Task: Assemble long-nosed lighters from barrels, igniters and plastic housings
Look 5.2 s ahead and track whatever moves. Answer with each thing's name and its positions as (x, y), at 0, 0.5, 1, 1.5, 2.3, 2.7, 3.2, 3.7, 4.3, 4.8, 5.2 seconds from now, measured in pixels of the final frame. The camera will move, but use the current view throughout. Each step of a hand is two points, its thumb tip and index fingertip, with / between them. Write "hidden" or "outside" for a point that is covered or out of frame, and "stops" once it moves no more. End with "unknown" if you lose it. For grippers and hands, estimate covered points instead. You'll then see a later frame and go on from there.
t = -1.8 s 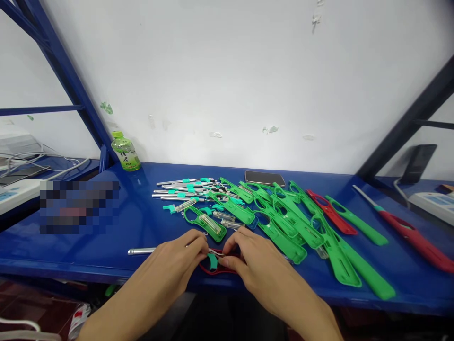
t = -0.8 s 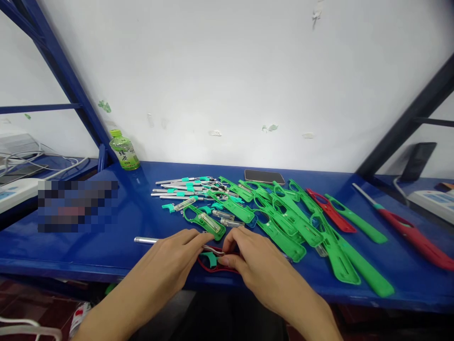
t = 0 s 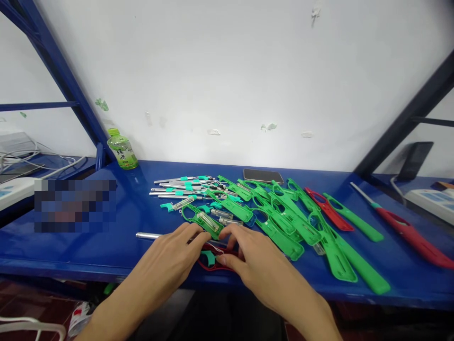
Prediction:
metal lighter barrel with teal collar: (158, 237) (158, 236) (153, 235) (150, 238) (158, 236) (175, 237) stops
left hand: (194, 246)/(205, 246) (196, 244)/(211, 239) (197, 247)/(200, 254) (195, 245)/(200, 252) (190, 248)/(203, 256) (184, 256)/(205, 252) (199, 256)/(213, 256) (191, 264)/(211, 256) (189, 266)/(212, 256) (201, 262)/(210, 259) (202, 260)/(213, 258)
right hand: (223, 258)/(219, 248) (224, 241)/(221, 250) (222, 244)/(221, 254) (218, 272)/(216, 242) (218, 274)/(217, 252) (217, 275)/(218, 253) (216, 275)/(218, 253) (215, 275)/(217, 253) (228, 274)/(231, 258) (227, 269)/(233, 268) (226, 264)/(231, 271)

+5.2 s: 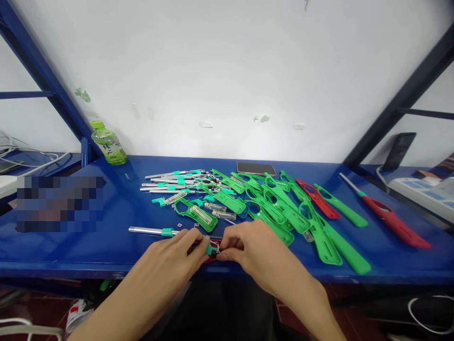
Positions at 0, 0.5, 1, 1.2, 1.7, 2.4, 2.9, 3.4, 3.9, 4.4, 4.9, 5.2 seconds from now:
left hand: (196, 253)/(206, 250) (205, 248)/(213, 231) (204, 249)/(210, 250) (203, 248)/(212, 249) (201, 248)/(208, 245) (201, 251)/(211, 247) (204, 253)/(213, 250) (204, 252)/(213, 247) (204, 251)/(210, 252) (205, 247)/(211, 248) (206, 245)/(211, 245) (206, 245)/(212, 244)
right hand: (219, 255)/(224, 261) (219, 257)/(222, 256) (220, 257)/(223, 257) (219, 257)/(222, 256) (220, 257)/(223, 256) (223, 251)/(222, 257) (220, 250)/(223, 254) (221, 240)/(223, 250) (222, 244)/(222, 254) (224, 241)/(223, 251) (223, 236)/(224, 245) (220, 235)/(222, 245)

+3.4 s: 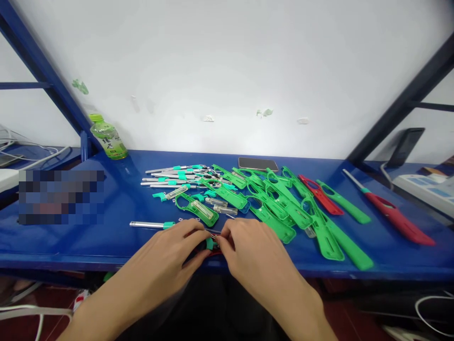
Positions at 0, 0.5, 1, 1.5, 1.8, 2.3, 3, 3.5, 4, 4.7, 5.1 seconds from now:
red lighter housing half: (217, 248) (215, 249) (215, 238) (215, 243) (219, 244) (218, 243) (223, 242) stops
metal lighter barrel with teal collar: (167, 225) (167, 225) (167, 225) (167, 225) (167, 225) (167, 225) (167, 225) (167, 225) (144, 226) (188, 232) (191, 234)
left hand: (204, 247)/(213, 241) (204, 245)/(210, 246) (205, 242)/(212, 242) (206, 239)/(211, 240) (207, 239)/(213, 239) (206, 239)/(213, 238) (212, 244)/(215, 245) (206, 246)/(216, 250) (191, 232)/(206, 228) (178, 230)/(188, 234) (179, 234)/(191, 239)
right hand: (221, 234)/(223, 245) (223, 238)/(223, 248) (224, 236)/(223, 245) (224, 230)/(225, 239) (221, 230)/(223, 240) (220, 241)/(220, 246) (224, 242)/(222, 245) (224, 246)/(223, 252) (228, 247)/(223, 251) (215, 254)/(202, 242) (217, 253)/(203, 242)

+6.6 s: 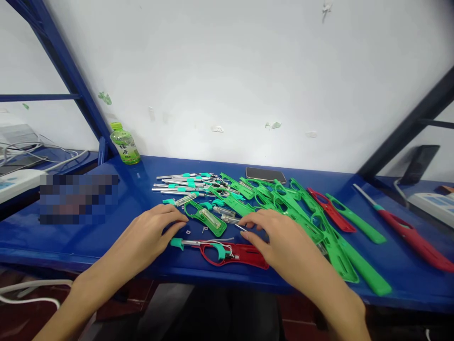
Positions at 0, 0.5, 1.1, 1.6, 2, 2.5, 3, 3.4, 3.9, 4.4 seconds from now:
clear plastic fuel tank: (185, 200) (185, 200) (185, 200) (184, 199) (185, 200) (189, 198) (215, 218) (224, 230) (229, 226) (232, 225)
left hand: (185, 221)/(188, 224) (188, 208)/(190, 210) (172, 205)/(176, 197) (174, 203)/(175, 200) (174, 204)/(178, 200) (183, 203)/(181, 204) (201, 212)/(204, 220) (213, 227)/(213, 233) (196, 225)/(199, 225) (193, 225)/(190, 231)
right hand: (246, 231)/(239, 227) (265, 222)/(258, 218) (264, 209)/(265, 184) (272, 208)/(269, 190) (266, 210)/(259, 201) (262, 211)/(254, 205) (228, 229)/(225, 204) (219, 233)/(215, 236) (224, 232)/(222, 235) (228, 227)/(227, 230)

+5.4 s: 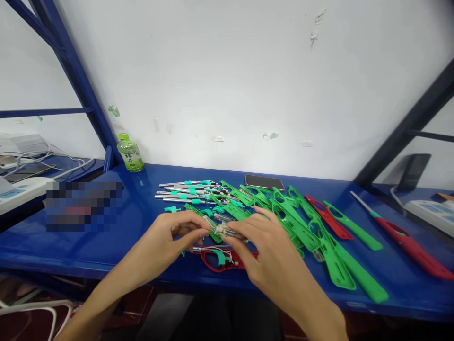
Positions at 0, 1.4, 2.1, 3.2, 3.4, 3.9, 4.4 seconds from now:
clear plastic fuel tank: (228, 232) (221, 234) (221, 238) (222, 240) (220, 239) (220, 237) (220, 235)
small metal clip: (209, 232) (206, 233) (208, 238) (208, 244) (207, 243) (208, 239) (209, 232)
left hand: (209, 230)/(209, 236) (209, 223)/(188, 230) (210, 229)/(181, 227) (209, 233)/(173, 251) (206, 233)/(169, 254) (205, 231)/(168, 254) (206, 223)/(195, 227)
right hand: (227, 236)/(222, 237) (223, 236)/(217, 238) (221, 244)/(214, 245) (222, 240)/(220, 246) (222, 237)/(220, 243) (222, 233)/(219, 239) (222, 236)/(217, 244)

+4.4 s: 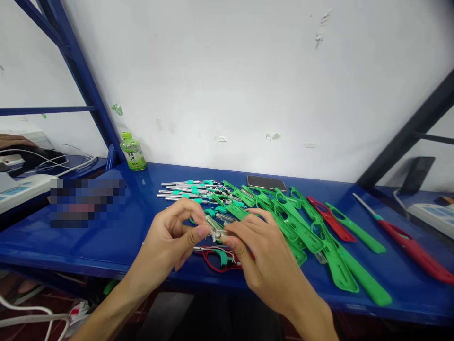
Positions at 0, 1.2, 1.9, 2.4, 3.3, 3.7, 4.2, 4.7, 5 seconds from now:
metal lighter barrel with teal collar: (196, 249) (196, 249) (196, 249) (196, 249) (156, 244) (157, 245) (162, 242) (168, 247) (171, 250)
clear plastic fuel tank: (223, 235) (224, 242) (226, 243) (226, 249) (241, 230) (238, 230) (237, 231) stops
small metal clip: (212, 232) (213, 238) (215, 240) (215, 245) hidden hidden hidden hidden hidden
left hand: (210, 223)/(199, 227) (214, 228)/(209, 249) (215, 231)/(205, 254) (218, 232)/(207, 255) (215, 247)/(222, 253) (213, 249)/(219, 254) (213, 248)/(219, 256) (228, 267)/(223, 262) (228, 266)/(226, 262)
right hand: (226, 236)/(220, 244) (230, 240)/(225, 257) (232, 239)/(229, 264) (231, 247)/(228, 266) (237, 246)/(241, 244) (235, 240)/(240, 239) (235, 239)/(237, 240) (234, 234)/(233, 239) (230, 231)/(233, 238)

